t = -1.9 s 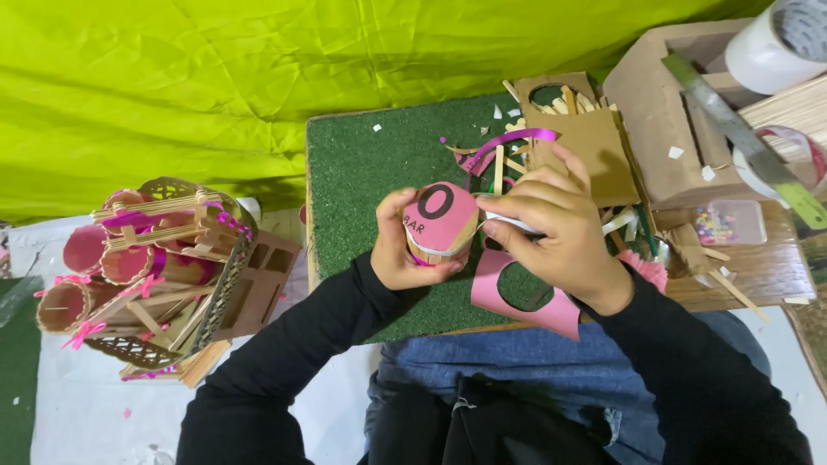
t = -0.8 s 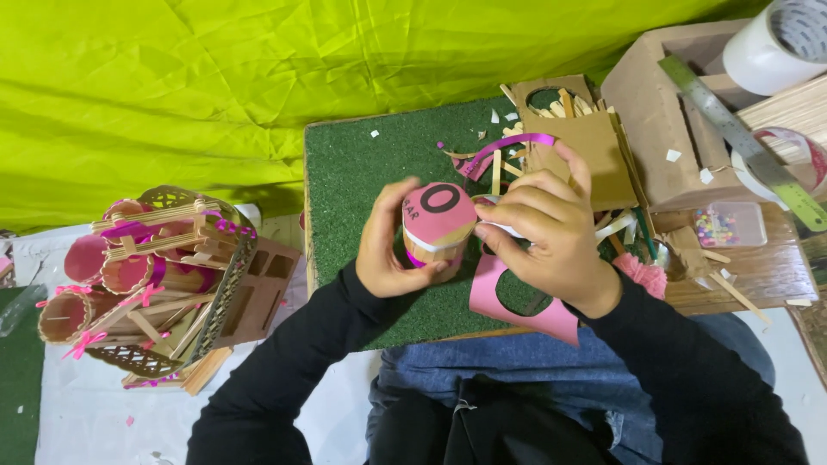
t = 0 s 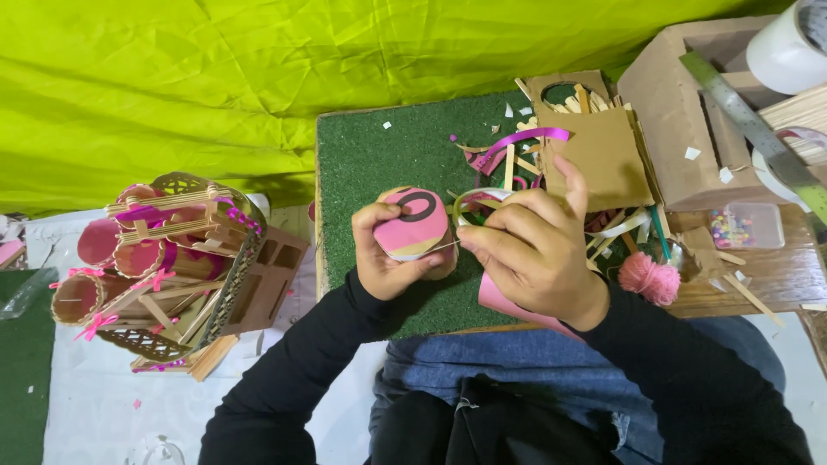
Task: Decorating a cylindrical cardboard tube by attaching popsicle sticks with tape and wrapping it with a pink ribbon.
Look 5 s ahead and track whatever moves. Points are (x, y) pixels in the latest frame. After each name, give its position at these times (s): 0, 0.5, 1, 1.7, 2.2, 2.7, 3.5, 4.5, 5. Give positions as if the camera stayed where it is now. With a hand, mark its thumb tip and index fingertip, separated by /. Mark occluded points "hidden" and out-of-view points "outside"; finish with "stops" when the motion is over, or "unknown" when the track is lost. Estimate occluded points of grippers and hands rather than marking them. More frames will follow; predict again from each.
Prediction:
popsicle-stick covered tube with pink end: (413, 229) (417, 235) (415, 237) (420, 250) (419, 248) (415, 230) (398, 230) (397, 243) (399, 251)
thin roll of white tape: (485, 209) (479, 214) (472, 217) (472, 189) (471, 183) (472, 193) (455, 202) (453, 194) (446, 185)
left hand: (455, 261)/(402, 216) (449, 274)/(407, 235) (443, 272)/(402, 229) (447, 283)/(412, 243) (440, 284)/(411, 237) (424, 261)/(379, 194) (421, 256)/(383, 209) (414, 277)/(384, 218) (414, 285)/(390, 230)
right hand: (458, 233)/(458, 232) (456, 223)/(466, 221) (456, 226)/(459, 228) (462, 220)/(457, 212) (455, 223)/(450, 217) (454, 215)/(448, 209) (445, 218)/(439, 207) (437, 224)/(432, 217) (435, 217)/(429, 208)

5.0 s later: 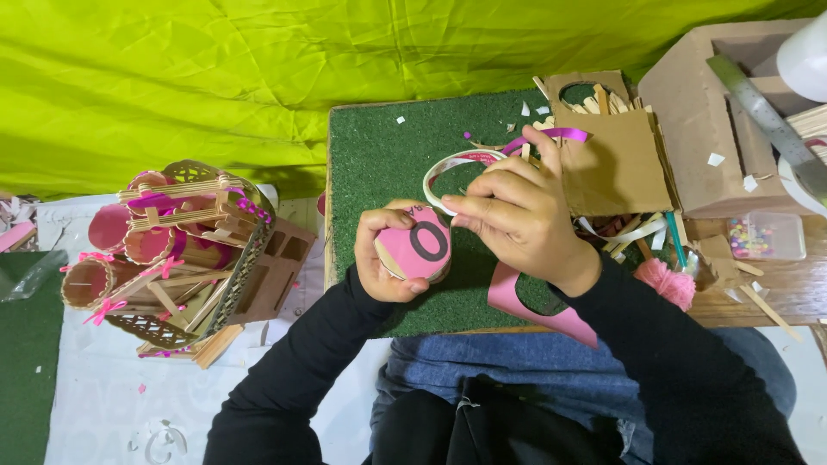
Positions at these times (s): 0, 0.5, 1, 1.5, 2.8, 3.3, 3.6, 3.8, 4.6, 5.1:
popsicle-stick covered tube with pink end: (413, 247) (416, 251) (415, 248) (415, 247) (420, 241) (413, 233) stops
thin roll of white tape: (464, 181) (451, 176) (464, 178) (463, 183) (463, 201) hidden hidden hidden (449, 260) (460, 252)
wooden popsicle stick: hidden hidden hidden hidden hidden hidden hidden hidden (476, 232) (500, 209)
left hand: (427, 281)/(404, 225) (426, 289)/(409, 230) (412, 299)/(398, 213) (422, 299)/(407, 214) (417, 289)/(408, 184) (407, 293)/(406, 185) (451, 254)/(402, 185) (452, 249)/(407, 189) (452, 253)/(412, 196) (451, 250)/(410, 197)
right hand: (451, 213)/(446, 204) (448, 213)/(438, 201) (454, 209)/(451, 200) (453, 206)/(449, 199) (452, 213)/(448, 198) (453, 214)/(449, 209) (449, 216)/(444, 209) (448, 215)/(443, 211) (503, 225)/(489, 192) (524, 243)/(519, 232)

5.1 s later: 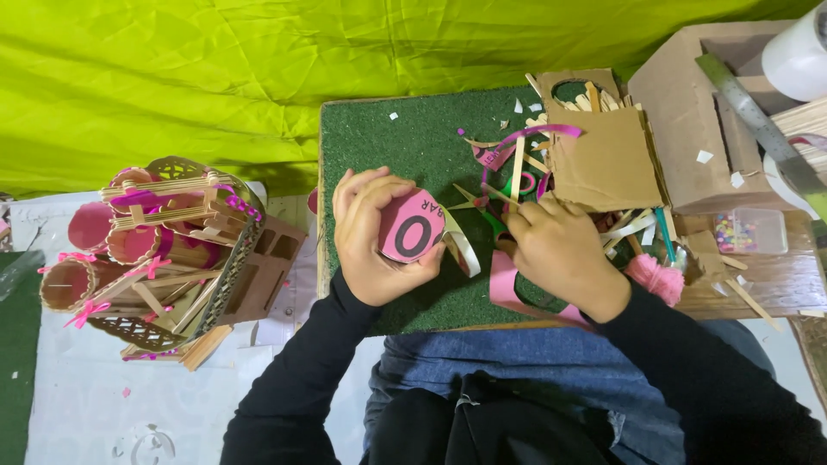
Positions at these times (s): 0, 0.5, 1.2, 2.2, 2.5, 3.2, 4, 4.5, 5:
popsicle-stick covered tube with pink end: (411, 227) (410, 228) (411, 227) (414, 226) (415, 224) (415, 225) (417, 232) (437, 237) (479, 247)
thin roll of white tape: (460, 244) (453, 245) (455, 244) (454, 243) (454, 243) (455, 243) (456, 248) (472, 236) (515, 240)
green-handled scissors: (486, 207) (486, 207) (488, 199) (534, 82) (592, 163) (556, 170) (517, 268) (507, 271) (539, 273)
wooden popsicle stick: (505, 198) (536, 163) stops
left hand: (451, 242)/(410, 189) (452, 242)/(410, 190) (455, 243)/(414, 189) (445, 242)/(415, 190) (445, 240)/(415, 188) (457, 241)/(417, 187) (448, 248)/(416, 194) (468, 252)/(427, 195) (514, 267)/(475, 206)
right hand: (520, 237)/(515, 226) (531, 256)/(533, 257) (521, 226)/(512, 224) (596, 109)/(570, 90) (664, 147)/(634, 145) (566, 204)/(580, 162) (551, 302)/(560, 239) (535, 313)/(569, 286) (573, 302)/(598, 295)

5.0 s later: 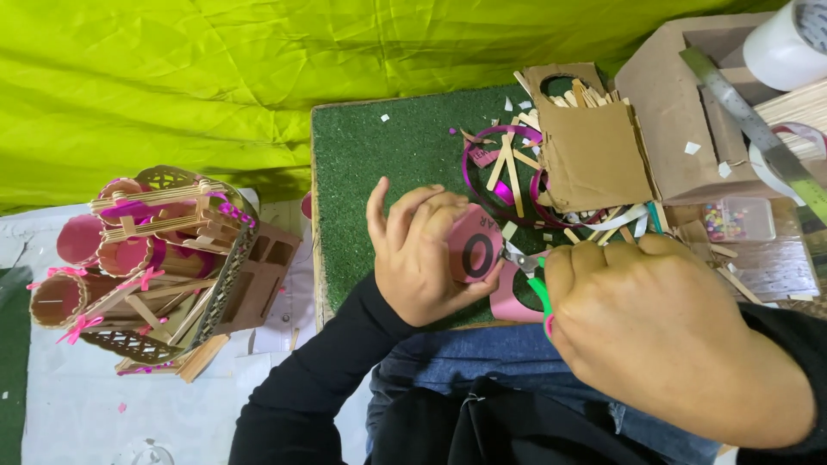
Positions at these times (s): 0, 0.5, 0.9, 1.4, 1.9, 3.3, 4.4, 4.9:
popsicle-stick covered tube with pink end: (472, 244) (484, 247) (483, 247) (460, 235) (409, 212) (408, 228) (403, 220) (415, 211)
thin roll of white tape: (507, 236) (513, 236) (513, 237) (520, 216) (498, 186) stops
green-handled scissors: (530, 267) (534, 267) (534, 263) (566, 215) (552, 178) (564, 182) stops
magenta satin ribbon: (500, 133) (500, 133) (500, 133) (493, 147) (423, 117) stops
left hand: (506, 263)/(466, 204) (513, 266)/(480, 206) (515, 262)/(481, 207) (491, 246)/(453, 193) (430, 215)/(375, 154) (449, 268)/(401, 193) (429, 249)/(385, 175) (412, 211)/(372, 137)
right hand: (565, 296)/(590, 287) (574, 283)/(593, 284) (529, 312)/(590, 285) (624, 292)/(626, 235) (580, 195)/(587, 185) (447, 238)/(447, 210) (453, 229)/(448, 201) (424, 238)/(450, 148)

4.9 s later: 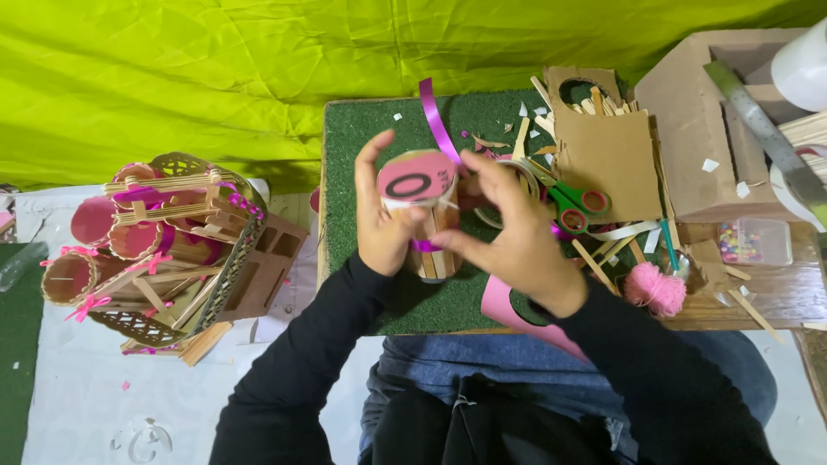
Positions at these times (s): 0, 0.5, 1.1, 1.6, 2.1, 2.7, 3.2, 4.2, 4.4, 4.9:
popsicle-stick covered tube with pink end: (425, 212) (449, 199) (451, 201) (453, 204) (455, 198) (455, 194) (451, 194) (458, 188) stops
left hand: (422, 213)/(385, 134) (416, 136)/(432, 122) (441, 164)/(431, 123) (462, 177)/(437, 124) (474, 191)/(434, 122) (469, 187)/(430, 123) (461, 182)/(429, 127) (477, 198)/(437, 131) stops
right hand: (432, 240)/(464, 150) (468, 149)/(467, 118) (471, 164)/(462, 159) (474, 175)/(511, 191) (482, 185)/(519, 189) (480, 196)/(517, 220) (506, 197)/(534, 219) (499, 187)/(527, 211) stops

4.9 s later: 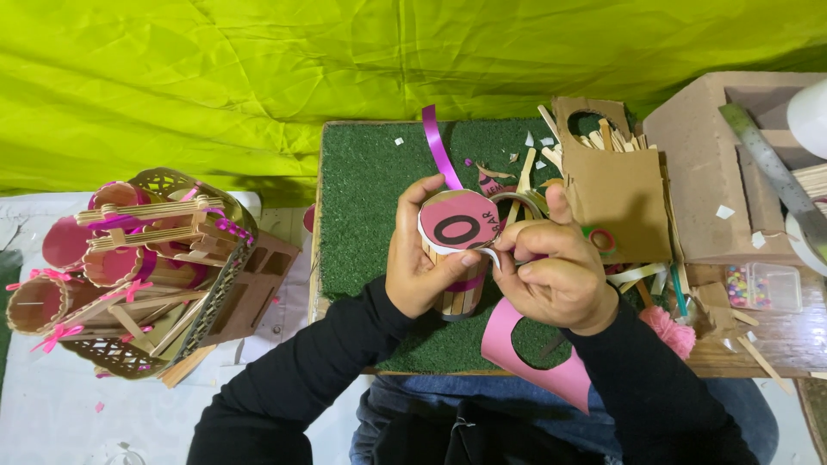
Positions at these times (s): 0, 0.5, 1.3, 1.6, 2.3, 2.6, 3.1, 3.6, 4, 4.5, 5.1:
left hand: (480, 259)/(440, 180) (473, 269)/(427, 180) (456, 281)/(412, 185) (471, 295)/(417, 190) (484, 292)/(417, 198) (490, 287)/(421, 200) (491, 286)/(421, 200) (488, 285)/(420, 197) (482, 283)/(420, 196) (491, 290)/(422, 203) (492, 293)/(427, 208)
right hand: (498, 245)/(533, 277) (487, 253)/(531, 246) (484, 269)/(505, 283) (480, 261)/(492, 262) (478, 258)/(496, 256) (481, 253)/(496, 255) (487, 256)/(496, 259) (489, 249)/(494, 256) (486, 254)/(492, 255) (489, 264)/(498, 262) (493, 263)/(504, 273)

